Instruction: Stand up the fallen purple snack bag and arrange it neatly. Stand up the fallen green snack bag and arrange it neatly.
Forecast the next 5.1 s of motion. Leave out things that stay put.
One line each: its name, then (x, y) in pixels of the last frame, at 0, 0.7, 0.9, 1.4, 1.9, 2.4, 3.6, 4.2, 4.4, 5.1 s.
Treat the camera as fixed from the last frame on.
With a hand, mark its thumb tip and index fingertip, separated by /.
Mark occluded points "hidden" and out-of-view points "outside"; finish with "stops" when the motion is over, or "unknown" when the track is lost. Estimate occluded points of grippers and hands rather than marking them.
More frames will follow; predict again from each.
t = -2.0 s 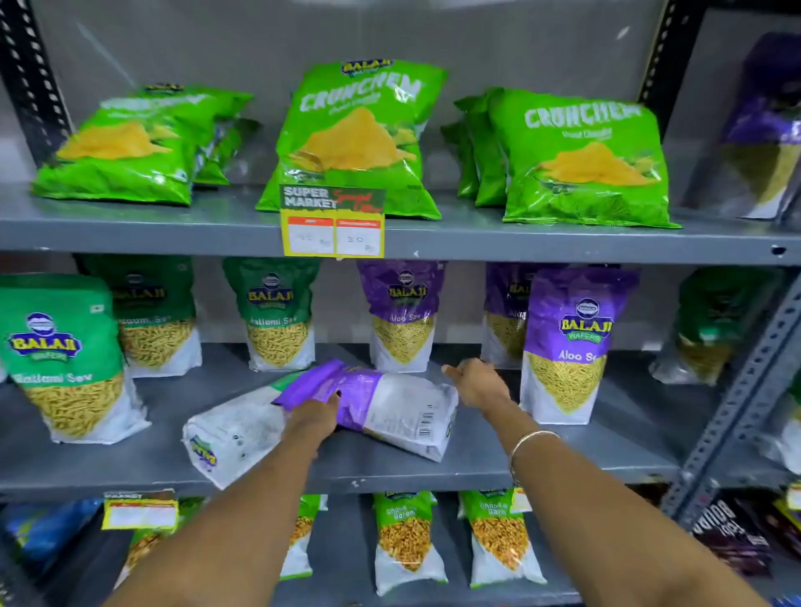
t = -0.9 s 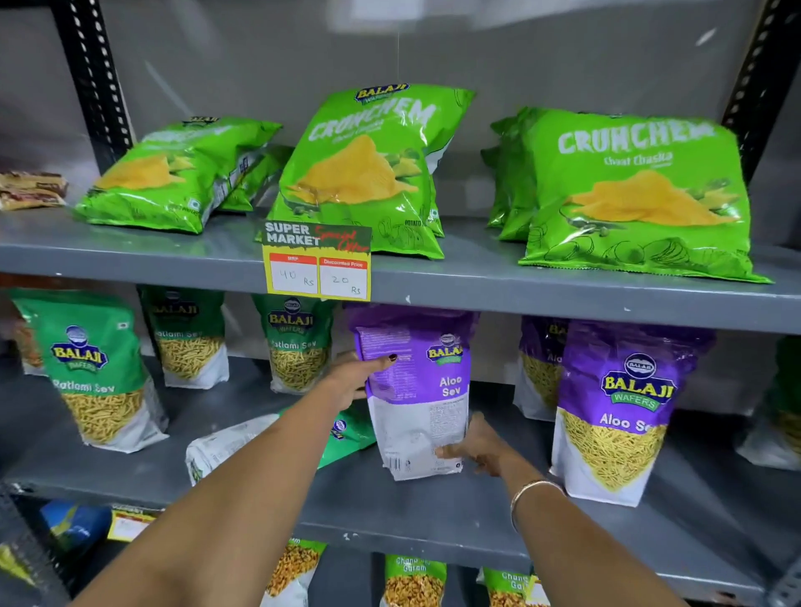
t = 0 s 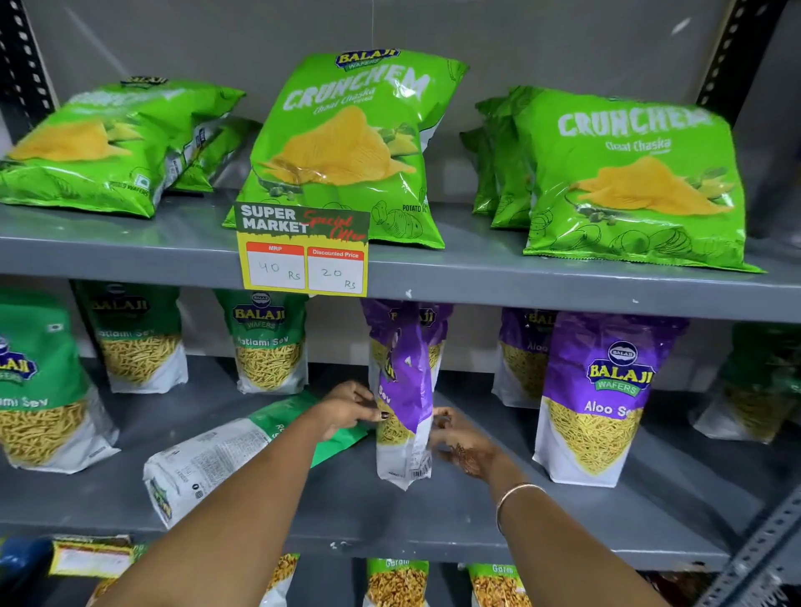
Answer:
purple Aloo Sev snack bag: (404, 393) (419, 389) (417, 385) stops
green Ratlami Sev snack bag: (240, 456) (240, 456) (240, 456) (240, 456) (226, 467) (197, 434) (217, 384) (229, 388) (249, 383) (246, 375)
left hand: (378, 423)/(378, 405) (394, 423)/(371, 396) (386, 423)/(372, 400) (336, 412)/(317, 394) (214, 439)/(211, 451) (186, 442)/(180, 438) (186, 437)/(204, 432) (223, 421)/(219, 404) (224, 423)/(220, 392) (180, 448)/(163, 446)
right hand: (424, 448)/(426, 424) (437, 438)/(439, 415) (445, 424)/(447, 405) (444, 475)/(453, 472) (320, 444)/(317, 445) (297, 390)/(291, 386) (245, 434)/(258, 426) (232, 446)/(263, 411) (266, 434)/(292, 407) (274, 461)/(278, 465)

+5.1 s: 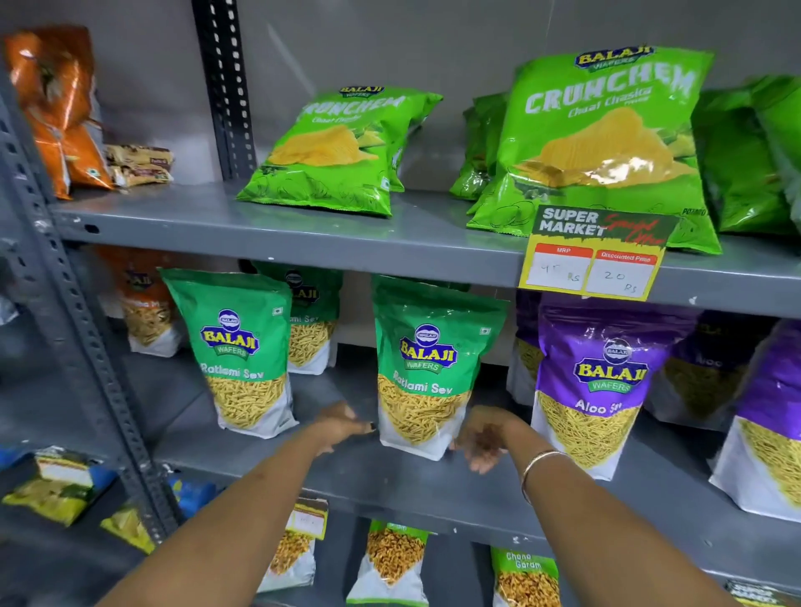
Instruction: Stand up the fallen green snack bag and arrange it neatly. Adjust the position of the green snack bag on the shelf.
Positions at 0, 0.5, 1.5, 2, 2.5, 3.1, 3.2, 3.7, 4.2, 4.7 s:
green Ratlami Sev snack bag: (428, 368) (428, 368) (428, 368) (428, 368) (428, 368) (428, 370) (426, 374) (415, 400) (417, 403) (390, 400)
green Ratlami Sev snack bag: (238, 352) (247, 351) (239, 376) (245, 377) (226, 381) stops
left hand: (366, 428)/(347, 424) (227, 414)/(212, 387) (213, 448)/(206, 416) (194, 469)/(200, 434) (326, 465)/(328, 452) (403, 439)/(383, 419) (399, 444)/(380, 424) (387, 472)/(359, 452) (367, 489)/(345, 478) (549, 479)/(533, 474)
right hand: (451, 451)/(457, 454) (269, 413)/(316, 383) (236, 446)/(270, 414) (243, 445)/(295, 414) (426, 445)/(460, 442) (432, 441)/(456, 418) (431, 447)/(455, 424) (419, 480)/(449, 450) (423, 485)/(460, 457) (603, 471)/(652, 454)

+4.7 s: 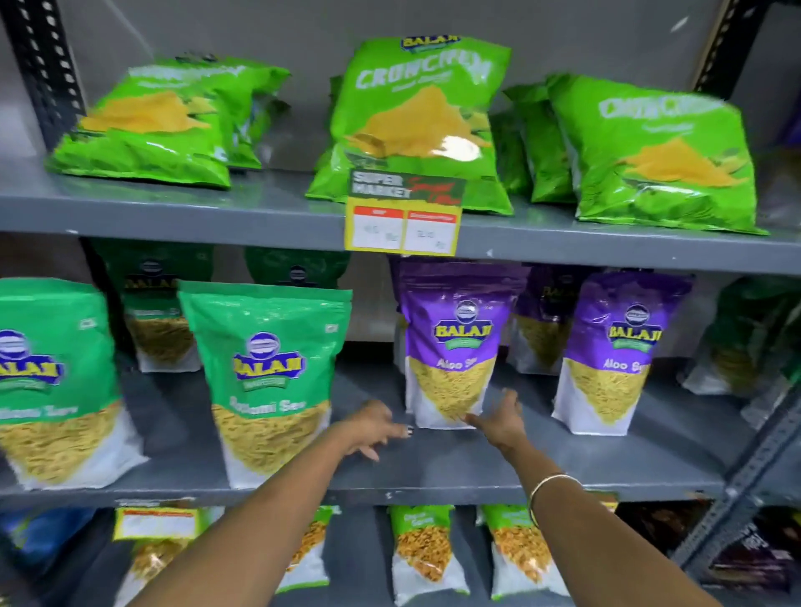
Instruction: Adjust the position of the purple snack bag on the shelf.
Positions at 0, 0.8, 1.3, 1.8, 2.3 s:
purple Aloo Sev snack bag: (454, 344) (464, 368) (473, 382) stops
left hand: (411, 433)/(401, 432) (459, 434)/(424, 420) (463, 448)/(429, 430) (477, 475)/(459, 487) (592, 413)/(558, 397)
right hand: (461, 420)/(502, 399) (474, 441)/(492, 420) (482, 460)/(495, 433) (536, 447)/(556, 432) (605, 414)/(607, 402)

